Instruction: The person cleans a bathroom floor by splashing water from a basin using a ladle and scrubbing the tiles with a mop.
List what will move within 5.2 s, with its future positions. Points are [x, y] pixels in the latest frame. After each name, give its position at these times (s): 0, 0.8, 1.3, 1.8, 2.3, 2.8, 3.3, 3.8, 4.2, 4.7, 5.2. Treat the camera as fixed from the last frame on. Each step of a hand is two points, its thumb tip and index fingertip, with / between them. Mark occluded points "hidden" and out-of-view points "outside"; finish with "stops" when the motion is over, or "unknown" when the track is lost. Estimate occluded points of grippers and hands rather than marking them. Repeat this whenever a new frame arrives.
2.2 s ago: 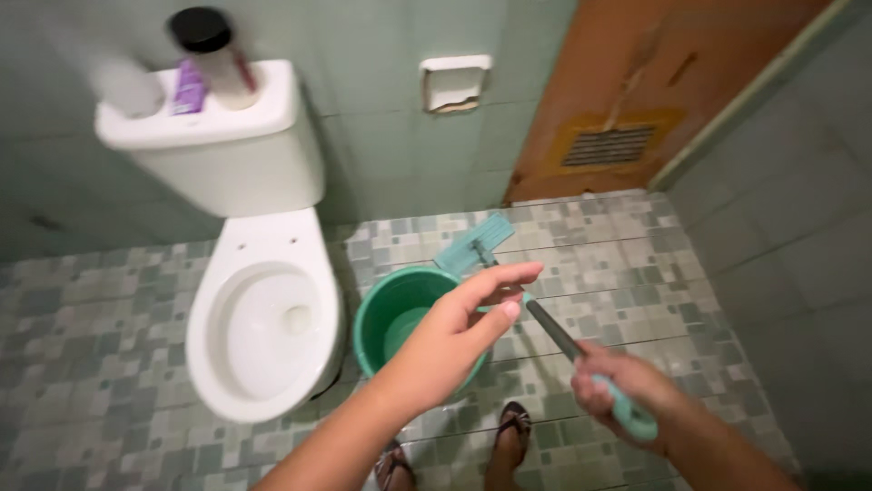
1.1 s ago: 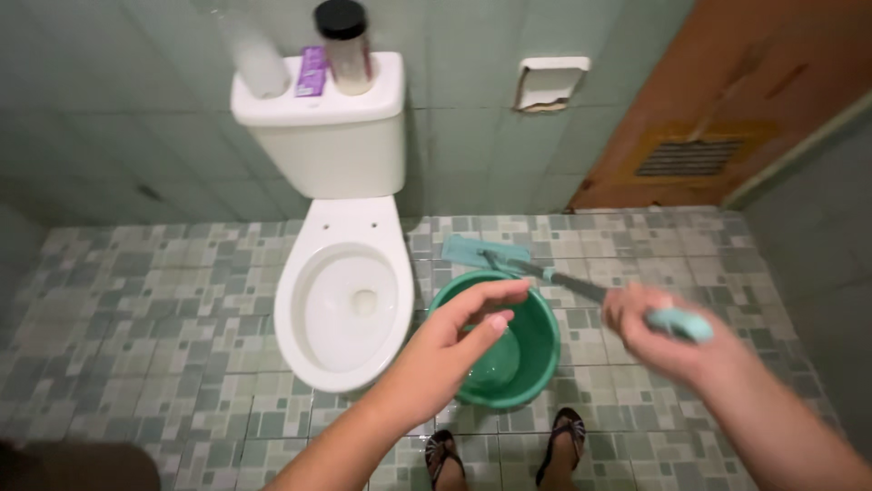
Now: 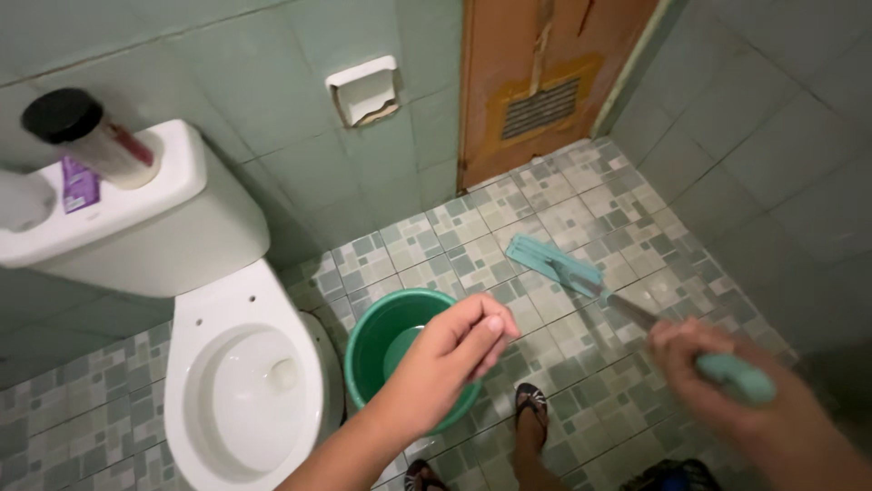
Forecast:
teal flat mop with metal handle: [606, 296] [695, 215] [690, 263] [638, 282] [629, 320] [602, 442] [652, 455] [761, 444] [695, 478] [673, 414] [667, 301]
left hand: [502, 317]/[516, 335] [662, 251]/[684, 263] [647, 241]/[669, 253] [565, 300]/[587, 313] [515, 349]/[536, 365] [490, 384]/[512, 400] [562, 439]/[587, 455] [630, 451]/[656, 468] [610, 435]/[633, 451] [606, 422]/[630, 438] [558, 359]/[579, 371]
right hand: [699, 312]/[684, 310] [736, 211]/[739, 208] [780, 292]/[739, 290] [648, 334]/[643, 345] [660, 323]/[640, 319] outside outside outside outside outside [668, 345]/[662, 352]

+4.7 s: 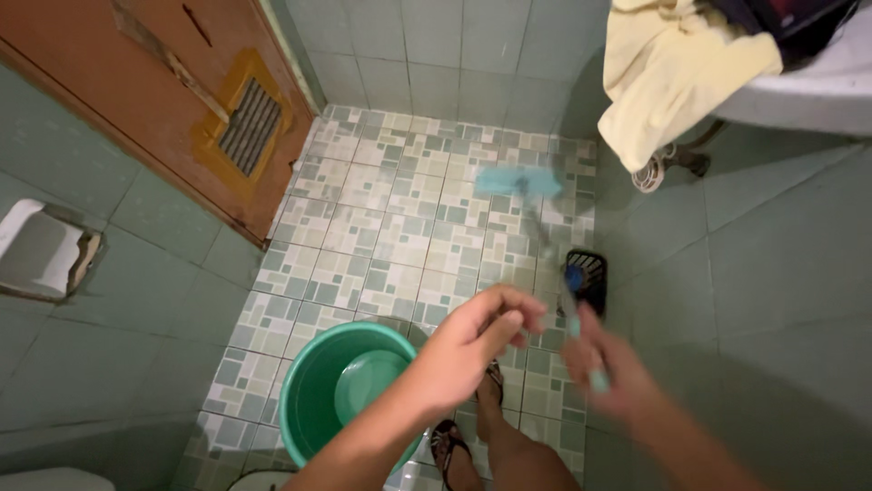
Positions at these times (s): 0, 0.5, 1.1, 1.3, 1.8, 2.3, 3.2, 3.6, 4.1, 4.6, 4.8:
teal flat mop with metal handle: [549, 254] [482, 183] [424, 246] [412, 251] [393, 306] [410, 313] [368, 255] [291, 415] outside hidden hidden
green plastic bucket: [354, 393] [354, 393] [354, 393] [354, 393] [354, 393] [307, 363] outside outside hidden hidden hidden
left hand: [517, 319]/[539, 312] [450, 311]/[470, 303] [378, 283]/[372, 256] [364, 327]/[357, 315] [323, 416]/[334, 419] [324, 415]/[332, 422] outside outside outside unknown
right hand: [591, 321]/[586, 319] [508, 211]/[509, 219] [408, 260]/[413, 262] [394, 276]/[398, 278] [366, 342]/[376, 343] [385, 342]/[392, 343] [335, 237]/[343, 231] [236, 393]/[239, 383] outside unknown

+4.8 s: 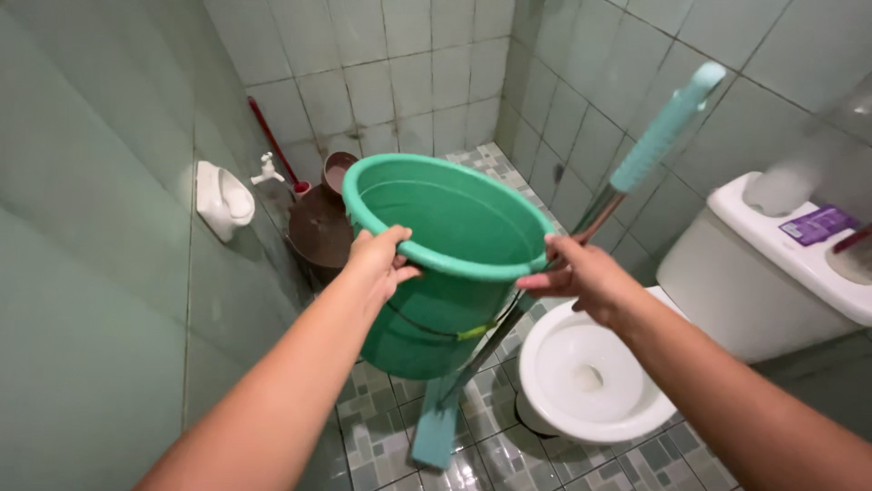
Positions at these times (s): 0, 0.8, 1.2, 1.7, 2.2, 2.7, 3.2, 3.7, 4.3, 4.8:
teal flat mop with metal handle: [548, 273] [538, 204] [539, 212] [512, 204] [516, 220] [536, 253] [503, 239] [508, 208] [597, 147] [681, 169]
green plastic bucket: [443, 259] [459, 183] [455, 193] [455, 191] [462, 225] [497, 259] [480, 253] [476, 159] stops
left hand: [407, 232]/[395, 232] [434, 190]/[426, 192] [440, 204]/[433, 205] [437, 217]/[431, 219] [445, 249]/[439, 250] [479, 279]/[470, 281] [457, 271]/[446, 279] [484, 207]/[483, 204] [565, 139]/[575, 129] [669, 151]/[696, 141]
right hand: [550, 238]/[541, 261] [545, 167]/[539, 184] [550, 173]/[551, 191] [509, 179]/[516, 186] [507, 224]/[509, 225] [527, 255]/[527, 256] [493, 242]/[497, 238] [496, 209]/[502, 203] [582, 144]/[589, 151] [663, 160]/[672, 169]

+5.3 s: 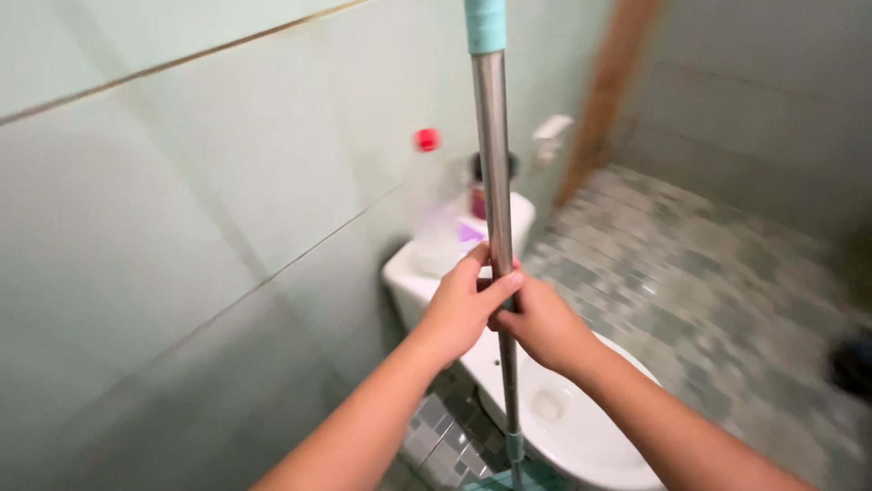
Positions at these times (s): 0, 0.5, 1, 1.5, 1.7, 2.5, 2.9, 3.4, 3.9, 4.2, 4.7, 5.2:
teal flat mop with metal handle: [504, 293] [711, 473] outside outside outside outside outside outside outside outside outside [808, 458]
left hand: [517, 279]/[513, 267] outside/[761, 472] outside outside outside outside outside outside outside outside outside outside
right hand: [495, 316]/[483, 291] [684, 473]/[696, 435] outside outside outside outside outside outside outside outside outside outside

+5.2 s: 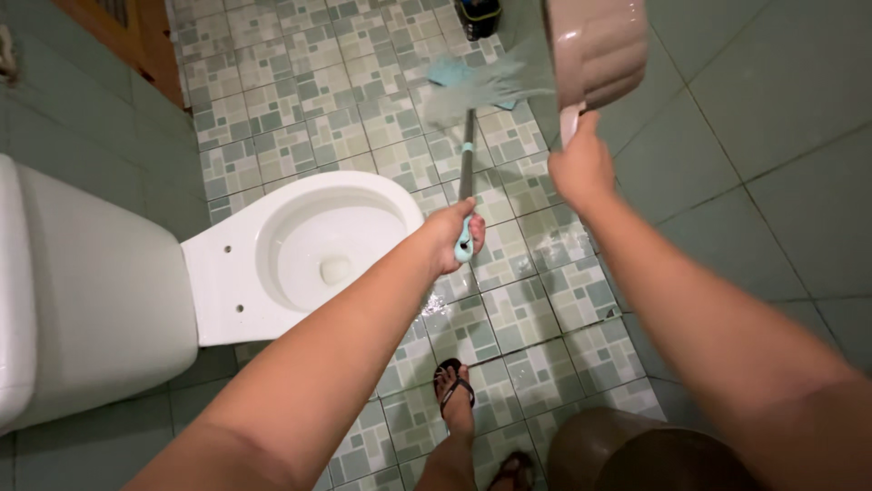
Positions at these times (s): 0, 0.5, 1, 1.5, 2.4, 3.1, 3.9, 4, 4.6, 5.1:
teal flat mop with metal handle: [467, 147] [494, 256] [526, 317] [521, 299] [392, 57] [367, 55] [493, 238] [499, 262] [509, 311] [486, 246]
pink plastic water ladle: [595, 52] [640, 354] outside [671, 475] outside [464, 13] [648, 358] [658, 403] [627, 483] [651, 366]
left hand: [474, 200]/[477, 214] [527, 358]/[529, 372] [566, 437]/[567, 445] [545, 394]/[536, 394] [402, 96]/[409, 104] [405, 95]/[397, 103] [572, 330]/[563, 341] [578, 360]/[568, 370] [566, 420]/[555, 425] [544, 348]/[536, 341]
right hand: [560, 158]/[584, 131] [606, 385]/[598, 388] outside outside [466, 55]/[474, 67] [462, 90]/[469, 97] [599, 396]/[596, 406] [607, 437]/[603, 445] outside [608, 417]/[614, 434]

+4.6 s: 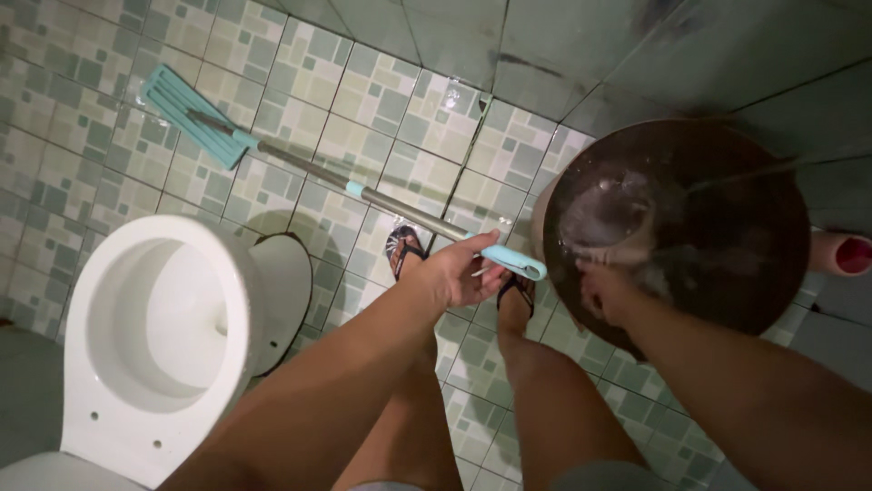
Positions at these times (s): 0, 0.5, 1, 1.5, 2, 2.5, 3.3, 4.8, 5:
teal flat mop with metal handle: [354, 190] [220, 171] [4, 125] outside [147, 183] [330, 183] [235, 179] [189, 180] [307, 196]
pink plastic water ladle: [608, 215] [499, 113] outside outside [408, 105] [675, 229] [468, 107] [447, 120] [543, 163]
left hand: [497, 231]/[496, 241] [384, 210]/[381, 205] [148, 128]/[170, 127] [95, 159]/[104, 163] [312, 199]/[302, 206] [478, 229]/[491, 238] [395, 225]/[393, 229] [337, 218]/[346, 220] [446, 235]/[454, 233]
right hand: [583, 264]/[592, 277] [511, 205]/[527, 217] [175, 3]/[188, 9] [212, 41]/[224, 27] [433, 190]/[443, 198] [601, 276]/[602, 276] [505, 196]/[516, 207] [451, 191]/[457, 199] [535, 229]/[538, 234]

